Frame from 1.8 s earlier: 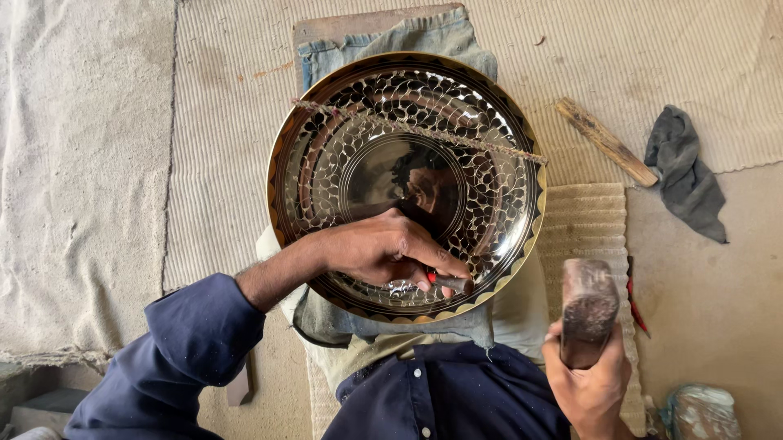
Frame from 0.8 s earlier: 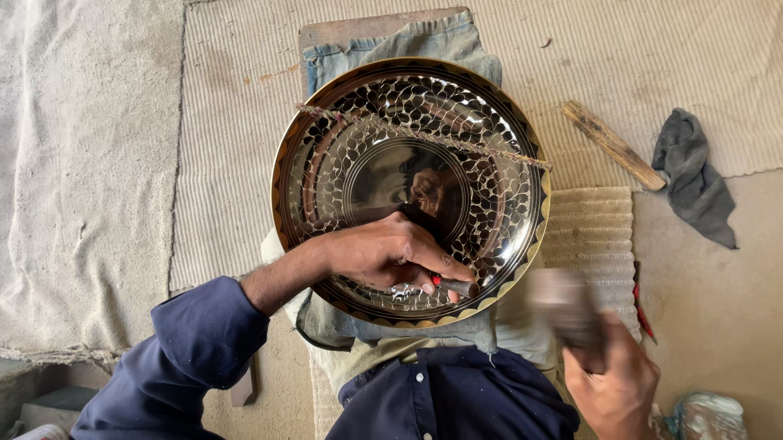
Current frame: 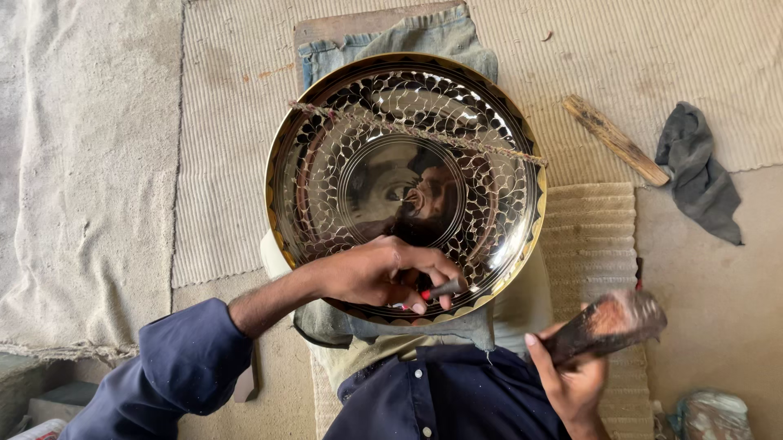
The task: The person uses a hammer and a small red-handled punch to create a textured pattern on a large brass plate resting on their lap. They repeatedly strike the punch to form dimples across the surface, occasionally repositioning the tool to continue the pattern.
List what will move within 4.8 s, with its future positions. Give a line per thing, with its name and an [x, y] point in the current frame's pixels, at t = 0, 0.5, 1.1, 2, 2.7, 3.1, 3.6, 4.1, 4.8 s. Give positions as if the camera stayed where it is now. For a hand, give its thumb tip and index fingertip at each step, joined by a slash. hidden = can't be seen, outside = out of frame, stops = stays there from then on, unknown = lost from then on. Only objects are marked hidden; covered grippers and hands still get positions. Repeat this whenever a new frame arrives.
dark wooden mallet: [599, 332] [642, 424] [584, 363] [553, 328] [531, 325] [522, 326] [593, 349] [515, 317] [555, 282]
small red-handled metal punch: [442, 291] [437, 316] [443, 308] [443, 309] [442, 308] [440, 308] [439, 276] [440, 298] [442, 282]
left hand: [425, 308]/[463, 280] [413, 324]/[454, 310] [421, 325]/[463, 302] [423, 326]/[463, 302] [424, 322]/[464, 299] [424, 320]/[464, 300] [427, 299]/[455, 266] [426, 308]/[458, 290] [426, 296]/[458, 275]
right hand: [533, 338]/[548, 339] [566, 379]/[595, 381] [546, 369]/[589, 335] [545, 358]/[565, 318] [554, 349]/[560, 308] [551, 348]/[559, 309] [519, 336]/[539, 328] [535, 337]/[549, 315] [540, 333]/[552, 282]

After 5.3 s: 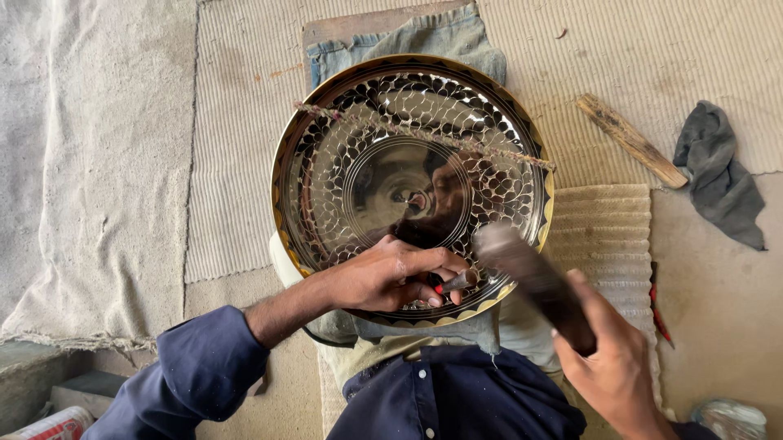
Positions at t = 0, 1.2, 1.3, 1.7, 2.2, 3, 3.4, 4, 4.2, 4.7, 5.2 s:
dark wooden mallet: [542, 287] [529, 286] [576, 287] [615, 277] [578, 259] [526, 268] [531, 269] [535, 269] [535, 270] [539, 247] [519, 253]
small red-handled metal punch: [453, 284] [440, 273] [434, 260] [438, 270] [435, 261] [434, 267] [436, 267] [439, 266] [438, 268] [425, 254] [432, 260]
left hand: [438, 296]/[465, 274] [433, 288]/[459, 268] [428, 281]/[451, 254] [431, 288]/[451, 255] [432, 284]/[446, 250] [433, 282]/[447, 251] [433, 282]/[448, 249] [431, 281]/[449, 248] [428, 280]/[452, 248] [431, 269]/[441, 247] [433, 275]/[441, 247]
right hand: [554, 328]/[569, 278] [547, 327]/[565, 274] [543, 323]/[576, 290] [555, 312]/[603, 288] [549, 309]/[579, 257] [557, 292]/[554, 231] [558, 296]/[562, 229] [564, 294]/[569, 228] [564, 293]/[565, 228] [565, 284]/[576, 230] [552, 286]/[558, 236]

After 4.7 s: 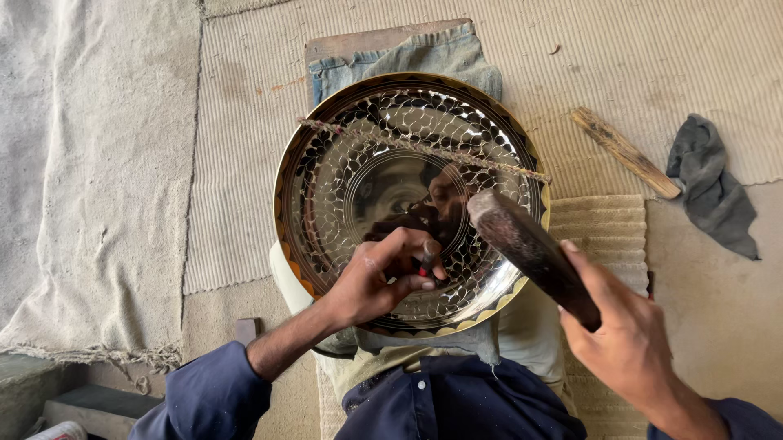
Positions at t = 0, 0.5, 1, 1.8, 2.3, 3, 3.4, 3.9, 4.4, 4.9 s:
dark wooden mallet: [538, 259] [519, 265] [528, 269] [526, 263] [541, 252] [540, 254] [555, 236] [533, 251] [544, 260] [526, 230]
small red-handled metal punch: [426, 265] [433, 271] [430, 271] [433, 271] [435, 272] [412, 253] [421, 261] [414, 253] [421, 263] [424, 257]
left hand: [432, 280]/[442, 258] [434, 286]/[442, 258] [435, 286]/[442, 254] [427, 284]/[442, 256] [428, 286]/[443, 261] [415, 270]/[413, 242] [421, 276]/[426, 252] [424, 271]/[417, 241] [427, 272]/[429, 243] [428, 270]/[432, 242]
right hand: [565, 296]/[575, 242] [552, 297]/[557, 248] [547, 289]/[549, 227] [560, 292]/[559, 229] [561, 292]/[544, 235] [565, 285]/[569, 227] [575, 276]/[568, 223] [579, 274]/[535, 224] [559, 265]/[543, 223] [558, 265]/[544, 214]

